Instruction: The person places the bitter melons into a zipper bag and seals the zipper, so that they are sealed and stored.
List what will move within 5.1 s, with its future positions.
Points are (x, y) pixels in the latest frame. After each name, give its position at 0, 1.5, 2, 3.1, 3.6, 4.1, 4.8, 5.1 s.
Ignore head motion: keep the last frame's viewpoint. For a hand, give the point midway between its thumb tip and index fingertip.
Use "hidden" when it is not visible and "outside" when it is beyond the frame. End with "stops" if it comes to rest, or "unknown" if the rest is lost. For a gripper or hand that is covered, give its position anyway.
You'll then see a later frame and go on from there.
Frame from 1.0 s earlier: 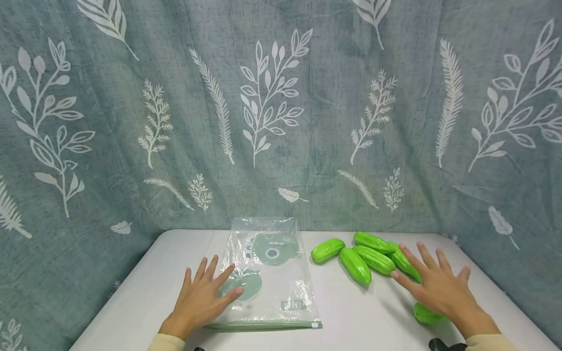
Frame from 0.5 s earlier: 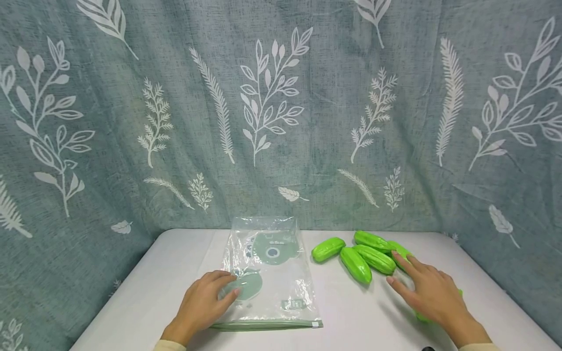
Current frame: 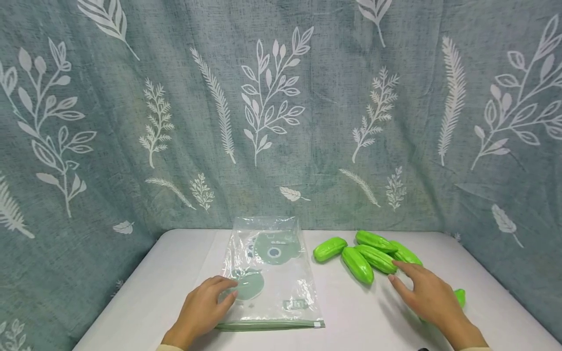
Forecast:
left hand: (245, 285) (256, 312) (258, 308) (263, 303) (259, 303) (257, 307) (261, 300) (262, 298)
right hand: (391, 266) (349, 286) (331, 294) (310, 324) stops

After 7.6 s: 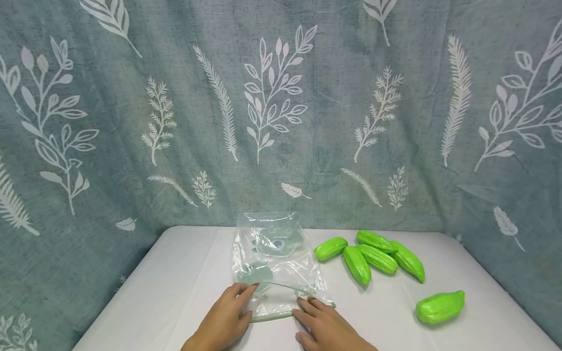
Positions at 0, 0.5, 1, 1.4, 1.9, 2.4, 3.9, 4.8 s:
right hand: (299, 318) (301, 318) (297, 317) (297, 317) (296, 316) (308, 315) (399, 274) (463, 282)

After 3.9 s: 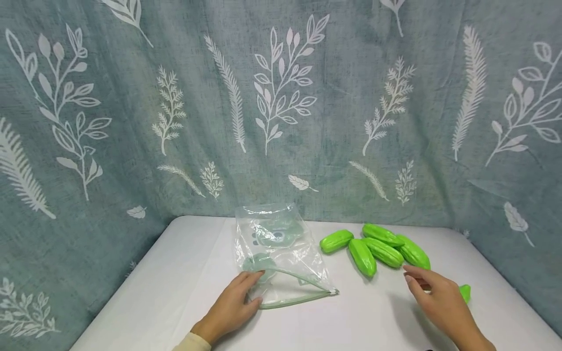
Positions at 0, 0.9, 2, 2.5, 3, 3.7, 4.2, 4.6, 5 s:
green bitter melon: (450, 300) (450, 300) (440, 299) (436, 295) (430, 291) (425, 287) (422, 283) (418, 280) (411, 278)
right hand: (406, 267) (470, 277) (453, 282) (445, 274) (431, 266) (426, 268) (421, 268) (418, 263) (410, 262)

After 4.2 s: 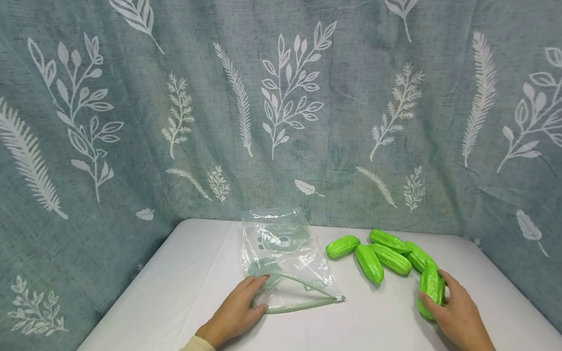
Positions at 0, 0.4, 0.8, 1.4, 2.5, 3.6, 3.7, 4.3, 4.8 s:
green bitter melon: (431, 292) (427, 289) (420, 286) (416, 285) (382, 285) (361, 290) (361, 291) (351, 295) (345, 299)
right hand: (430, 276) (426, 271) (419, 270) (413, 270) (385, 274) (365, 283) (364, 284) (355, 288) (352, 292)

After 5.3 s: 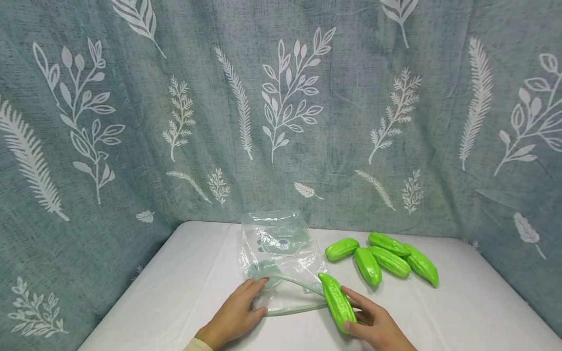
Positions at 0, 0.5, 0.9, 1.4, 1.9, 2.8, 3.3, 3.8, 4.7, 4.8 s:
green bitter melon: (338, 304) (333, 308) (329, 311) (321, 313) (310, 311) (303, 308) (296, 306) (294, 305) stops
right hand: (346, 298) (343, 302) (340, 306) (333, 307) (322, 306) (313, 301) (305, 299) (303, 299) stops

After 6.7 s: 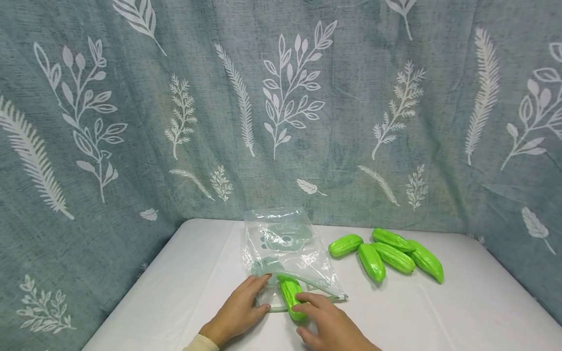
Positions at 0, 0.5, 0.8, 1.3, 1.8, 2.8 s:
green bitter melon: (293, 296) (290, 291) (288, 289) (285, 283) stops
right hand: (301, 315) (298, 313) (295, 311) (292, 308) (294, 313) (291, 314)

